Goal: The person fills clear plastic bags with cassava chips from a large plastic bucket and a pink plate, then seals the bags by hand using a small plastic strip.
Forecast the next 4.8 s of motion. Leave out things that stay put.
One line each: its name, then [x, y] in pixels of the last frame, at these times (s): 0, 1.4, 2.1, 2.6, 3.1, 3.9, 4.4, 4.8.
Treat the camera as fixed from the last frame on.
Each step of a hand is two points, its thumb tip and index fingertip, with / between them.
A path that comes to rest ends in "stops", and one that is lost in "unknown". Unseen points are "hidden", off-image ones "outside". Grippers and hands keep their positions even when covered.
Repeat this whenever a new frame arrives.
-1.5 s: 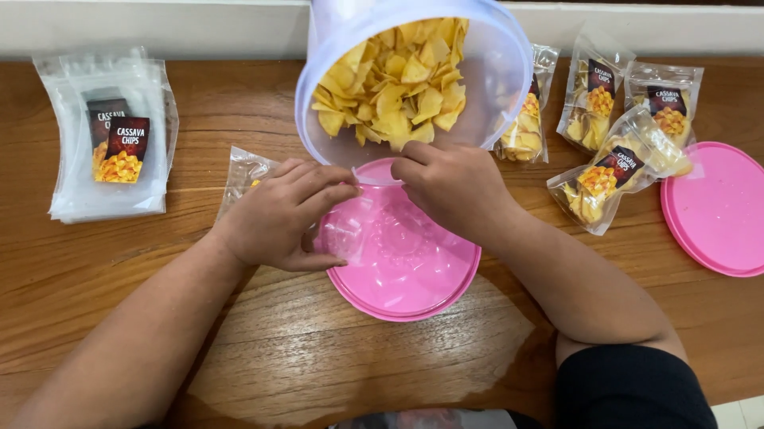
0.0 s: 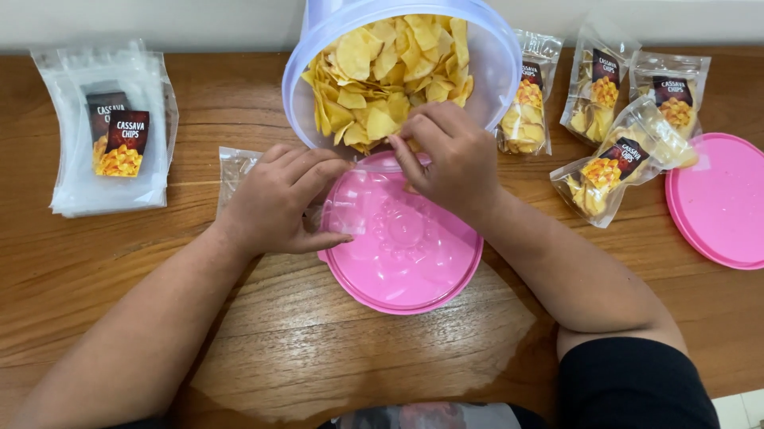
clear cassava chips bag: [292, 203] [301, 219] [308, 207] [317, 203] [314, 197] stops
translucent plastic bucket of chips: [402, 66] [384, 77] stops
left hand: [355, 241]/[348, 166] [322, 272]/[294, 176] [344, 254]/[323, 168] [352, 247]/[330, 166] [347, 244]/[321, 158] [351, 238]/[326, 154] stops
right hand: [396, 138]/[406, 139] [436, 203]/[438, 188] [422, 198]/[416, 188] [375, 217]/[377, 218] [385, 162]/[389, 158] [374, 183]/[382, 190] [382, 159]/[366, 149] [398, 129]/[389, 106]

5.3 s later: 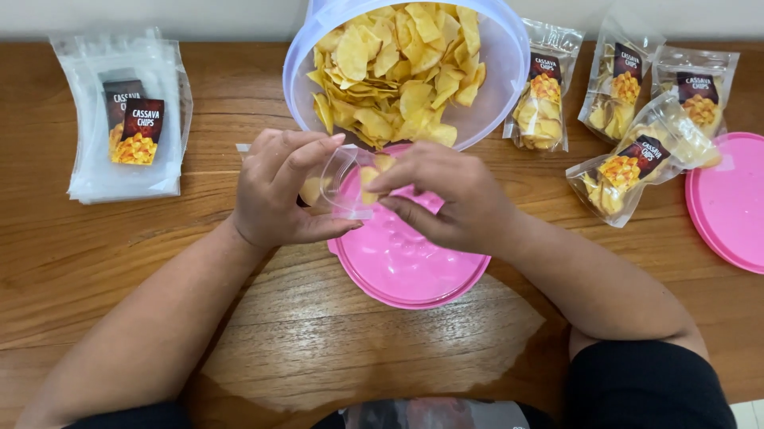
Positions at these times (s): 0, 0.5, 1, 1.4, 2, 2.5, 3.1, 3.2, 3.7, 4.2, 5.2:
clear cassava chips bag: [328, 182] [304, 177] [243, 169] [268, 166] [355, 197] [324, 259] [292, 272] [293, 268] [326, 235] [368, 217] [369, 188]
small curved cassava chip: [384, 162] [384, 162] [379, 165] [376, 162] [412, 216] [447, 252] [447, 252] [447, 252] hidden hidden hidden
left hand: [360, 230]/[336, 144] [331, 223]/[293, 147] [203, 168]/[224, 111] [246, 208]/[269, 95] [368, 248]/[345, 135] [337, 177]/[322, 135] [353, 185]/[358, 166] [349, 184]/[355, 166] [274, 257]/[376, 176] [378, 270]/[382, 155] [382, 236]/[345, 148]
right hand: [382, 203]/[374, 192] [392, 165]/[384, 158] [382, 176]/[383, 162] [384, 160]/[388, 162] [410, 202]/[414, 201] [401, 211]/[404, 181] [335, 317]/[310, 325] [332, 313]/[323, 313] [385, 213]/[372, 207] [415, 175]/[403, 149] [409, 247]/[394, 218]

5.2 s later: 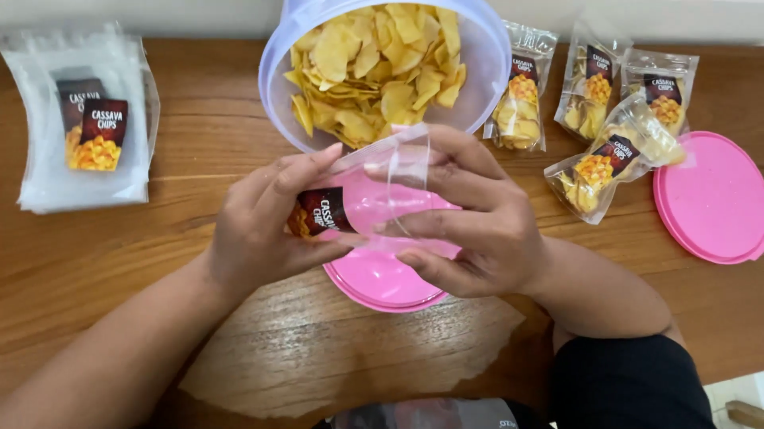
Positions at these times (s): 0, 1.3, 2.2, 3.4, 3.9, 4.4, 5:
clear cassava chips bag: [356, 197] [266, 198] [293, 231] [292, 255] [308, 267] [316, 270] [311, 259]
small curved cassava chip: hidden hidden [406, 181] [304, 267] hidden hidden hidden
round cassava chip: [418, 140] [418, 140] [418, 140] [418, 140] [415, 142] [407, 144] [396, 146]
left hand: [369, 244]/[330, 155] [197, 183]/[325, 133] [283, 198]/[363, 203] [325, 221]/[355, 247] [295, 277]/[358, 254] [312, 273]/[388, 251] [317, 249]/[386, 233]
right hand: [401, 258]/[383, 227] [406, 252]/[398, 235] [414, 173]/[422, 156] [390, 273]/[336, 256] [399, 152]/[405, 133] [394, 163]/[392, 136] [401, 156]/[391, 148]

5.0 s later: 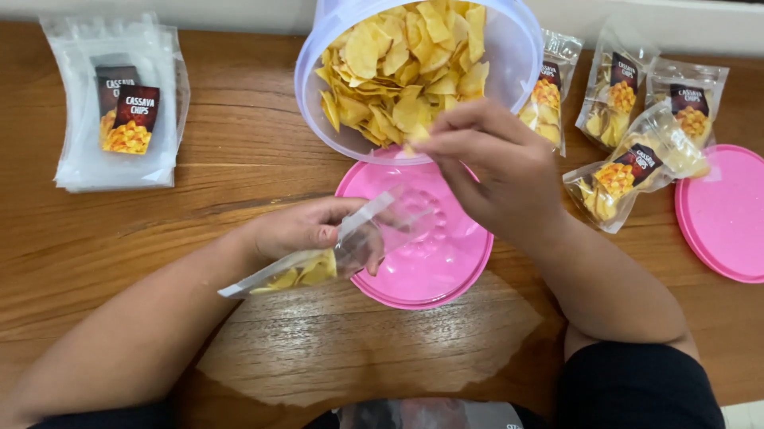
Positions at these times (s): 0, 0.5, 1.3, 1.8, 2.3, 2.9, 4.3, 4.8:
clear cassava chips bag: [332, 248] [320, 240] [316, 248] [312, 250] [311, 251] [306, 257] [360, 157] [364, 166]
round cassava chip: [418, 143] [417, 186] [348, 253] [320, 254] [321, 261] hidden hidden hidden
left hand: [339, 238]/[405, 228] [325, 219]/[397, 219] [350, 222]/[383, 233] [352, 237]/[389, 223] [343, 234]/[395, 208] [344, 220]/[394, 214] [256, 142]/[385, 166] [266, 145]/[376, 175]
right hand: [426, 151]/[418, 142] [429, 190]/[422, 171] [388, 229]/[359, 236] [386, 261]/[343, 246] [365, 270]/[341, 261] [368, 275]/[343, 269] [427, 184]/[398, 170] [421, 207]/[386, 188]

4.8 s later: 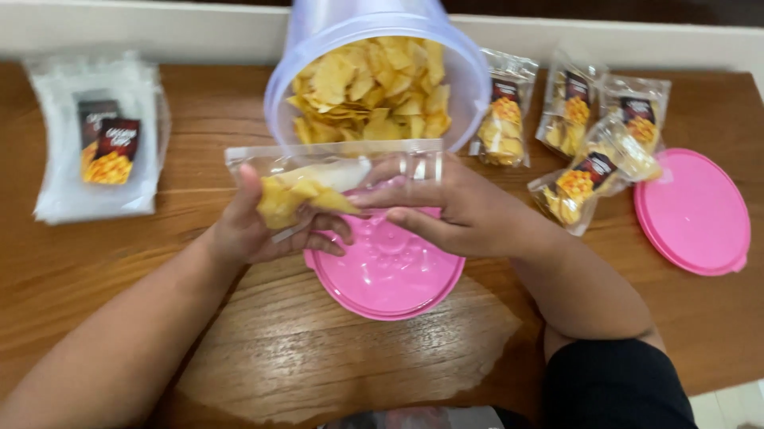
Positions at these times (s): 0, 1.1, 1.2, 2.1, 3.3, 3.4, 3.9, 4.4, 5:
clear cassava chips bag: [334, 185] [335, 201] [336, 199] [355, 188] [351, 248] [354, 246] [353, 244] [347, 227] [341, 215]
pinch of yellow cassava chips: hidden hidden hidden hidden hidden hidden hidden [394, 87] [382, 195]
left hand: [242, 170]/[350, 193] [294, 224]/[354, 223] [288, 216]/[365, 211] [324, 254]/[368, 220] [361, 284]/[363, 203] [367, 288]/[361, 204] [367, 277]/[352, 211] [367, 254]/[340, 186] [361, 240]/[329, 175]
right hand: [387, 220]/[354, 204] [376, 251]/[348, 214] [374, 228]/[354, 208] [389, 213]/[385, 208] [368, 152]/[379, 112] [362, 155]/[377, 100] [361, 156]/[393, 81] [422, 134]/[402, 101] [390, 201]/[397, 196]

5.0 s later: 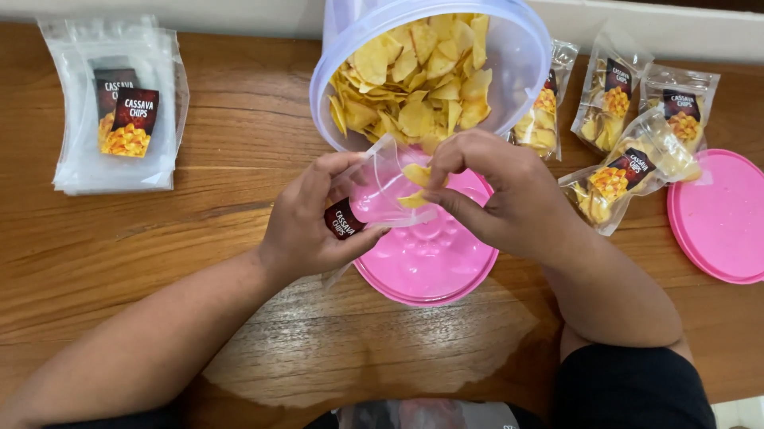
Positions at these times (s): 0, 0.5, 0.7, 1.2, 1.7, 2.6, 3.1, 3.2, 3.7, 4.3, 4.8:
clear cassava chips bag: [368, 203] [371, 195] [371, 194] [373, 200] [314, 179] [350, 197] [360, 189] [362, 187] [370, 189] [339, 169] [343, 173]
pinch of yellow cassava chips: [417, 186] [420, 194] [415, 190] [353, 214] hidden hidden hidden hidden hidden hidden hidden
left hand: [387, 229]/[359, 160] [388, 223]/[361, 161] [385, 224]/[358, 161] [378, 241]/[351, 163] [311, 224]/[310, 126] [371, 228]/[323, 144] [384, 223]/[342, 136] [385, 220]/[345, 135] [385, 225]/[355, 141] [353, 214]/[308, 116] [361, 220]/[318, 126]
right hand: [424, 193]/[433, 187] [420, 196]/[440, 184] [416, 203]/[422, 191] [413, 210]/[408, 195] [392, 224]/[381, 194] [394, 142]/[395, 134] [418, 137]/[415, 123] [445, 134]/[447, 125] [433, 198]/[400, 170] [357, 235]/[366, 220] [418, 167]/[441, 120]

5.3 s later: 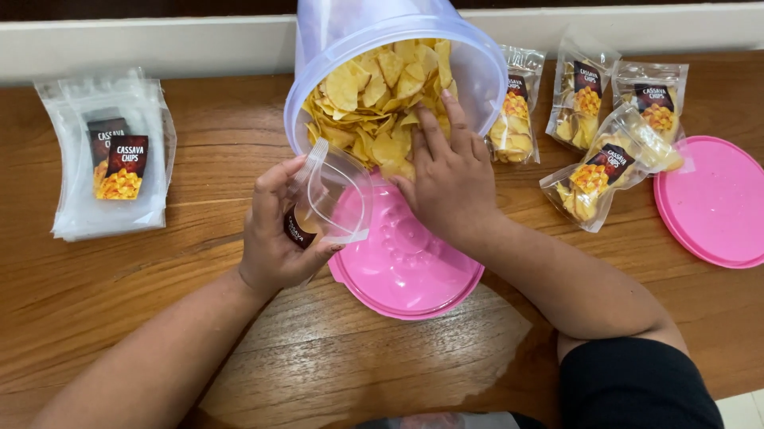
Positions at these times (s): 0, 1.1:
right hand: [395, 181]/[418, 129] [375, 238]/[375, 215]

